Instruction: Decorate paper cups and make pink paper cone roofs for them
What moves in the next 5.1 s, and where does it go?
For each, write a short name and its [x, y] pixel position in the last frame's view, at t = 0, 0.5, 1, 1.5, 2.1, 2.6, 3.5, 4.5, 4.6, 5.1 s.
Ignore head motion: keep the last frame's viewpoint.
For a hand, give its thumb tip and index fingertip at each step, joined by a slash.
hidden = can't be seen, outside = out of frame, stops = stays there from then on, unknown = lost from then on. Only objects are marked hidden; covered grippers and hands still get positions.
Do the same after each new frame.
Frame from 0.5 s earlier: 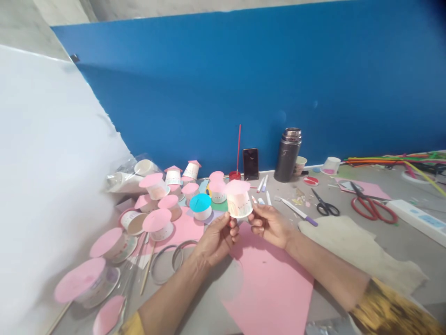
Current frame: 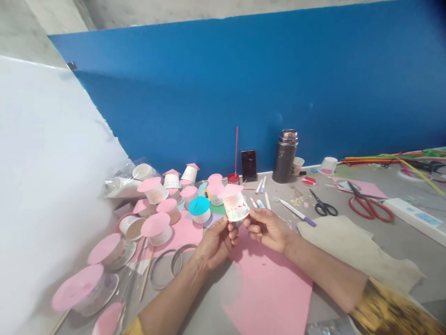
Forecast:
decorated paper cup with pink roof: [236, 204] [236, 201] [235, 205] [235, 200] [210, 191] [205, 229] outside [143, 212] [145, 214] [137, 221]
left hand: [230, 215]/[229, 223] [232, 216]/[232, 222] [232, 217]/[229, 225] [233, 217]/[231, 221] [214, 206]/[209, 210] [209, 254]/[205, 257] outside [143, 229]/[134, 234] [145, 229]/[136, 236] [148, 237]/[142, 256]
right hand: [250, 210]/[249, 218] [245, 213]/[244, 223] [252, 207]/[251, 215] [247, 211]/[246, 218] [249, 243]/[249, 256] [243, 227]/[246, 233] [246, 237]/[247, 245] stops

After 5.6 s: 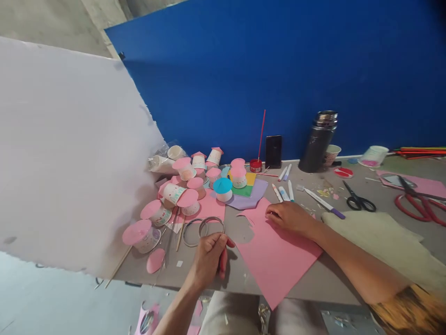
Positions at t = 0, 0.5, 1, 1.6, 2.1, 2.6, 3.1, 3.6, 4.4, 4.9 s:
white paper cup: [176, 152] [176, 152] [176, 152] [176, 152] [178, 153] [173, 145] [167, 135] [268, 192] [264, 204] [251, 201]
large pink paper sheet: [273, 251] [274, 240] [265, 242] stops
left hand: [229, 231]/[234, 250] [256, 250]/[261, 246] [197, 192]/[200, 199] [175, 150]/[172, 147] [182, 153]/[181, 150] unknown
right hand: [269, 214]/[268, 219] [271, 212]/[272, 216] [272, 215]/[273, 222] [271, 216]/[271, 223] [272, 216]/[270, 221] [272, 216]/[271, 221] [272, 216]/[271, 221] [277, 196]/[265, 182] [269, 197]/[266, 211] [314, 185]/[315, 188]

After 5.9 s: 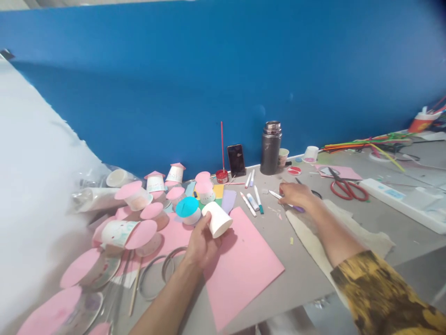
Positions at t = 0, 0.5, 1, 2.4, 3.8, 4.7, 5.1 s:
white marker with purple cap: [286, 202] [262, 192] [260, 197] [255, 216] [254, 217] [256, 218] [258, 215]
left hand: [211, 212]/[215, 208] [209, 212]/[219, 208] [210, 213]/[223, 210] [214, 213]/[225, 213] [215, 214]/[229, 213] stops
right hand: [281, 202]/[281, 195] [266, 196]/[250, 182] [249, 203]/[248, 203] [243, 224]/[243, 226] [242, 222]/[241, 222] [243, 224]/[241, 223] [244, 219]/[243, 219]

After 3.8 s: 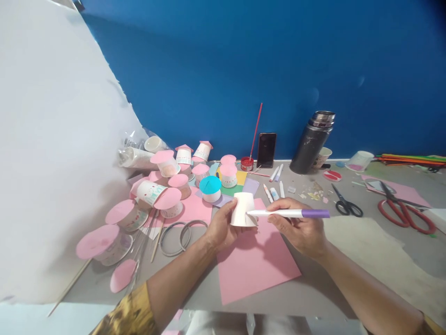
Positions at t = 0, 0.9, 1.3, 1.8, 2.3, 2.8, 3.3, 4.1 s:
right hand: [269, 214]/[268, 214] [270, 216]/[268, 214] [272, 212]/[270, 211] [273, 213]/[271, 212] [273, 215]/[272, 216] [274, 213]/[272, 213] [273, 221]/[271, 224] [276, 213]/[274, 214]

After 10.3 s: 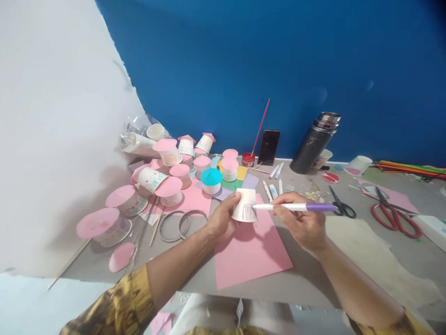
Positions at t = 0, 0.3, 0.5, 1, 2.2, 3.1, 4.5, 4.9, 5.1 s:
white paper cup: [245, 206] [245, 206] [244, 206] [244, 205] [244, 205] [242, 204] [240, 195] [244, 194] [244, 196]
white marker with purple cap: [293, 207] [292, 208] [290, 212] [292, 210] [285, 214] [288, 211] [276, 196] [273, 201] [273, 201]
right hand: [274, 208]/[272, 211] [273, 208]/[271, 210] [271, 210]/[269, 214] [273, 209]/[271, 214] [267, 214]/[265, 217] [269, 210]/[268, 215] [271, 195]/[261, 191] [296, 179]/[289, 175] [295, 180]/[297, 179]

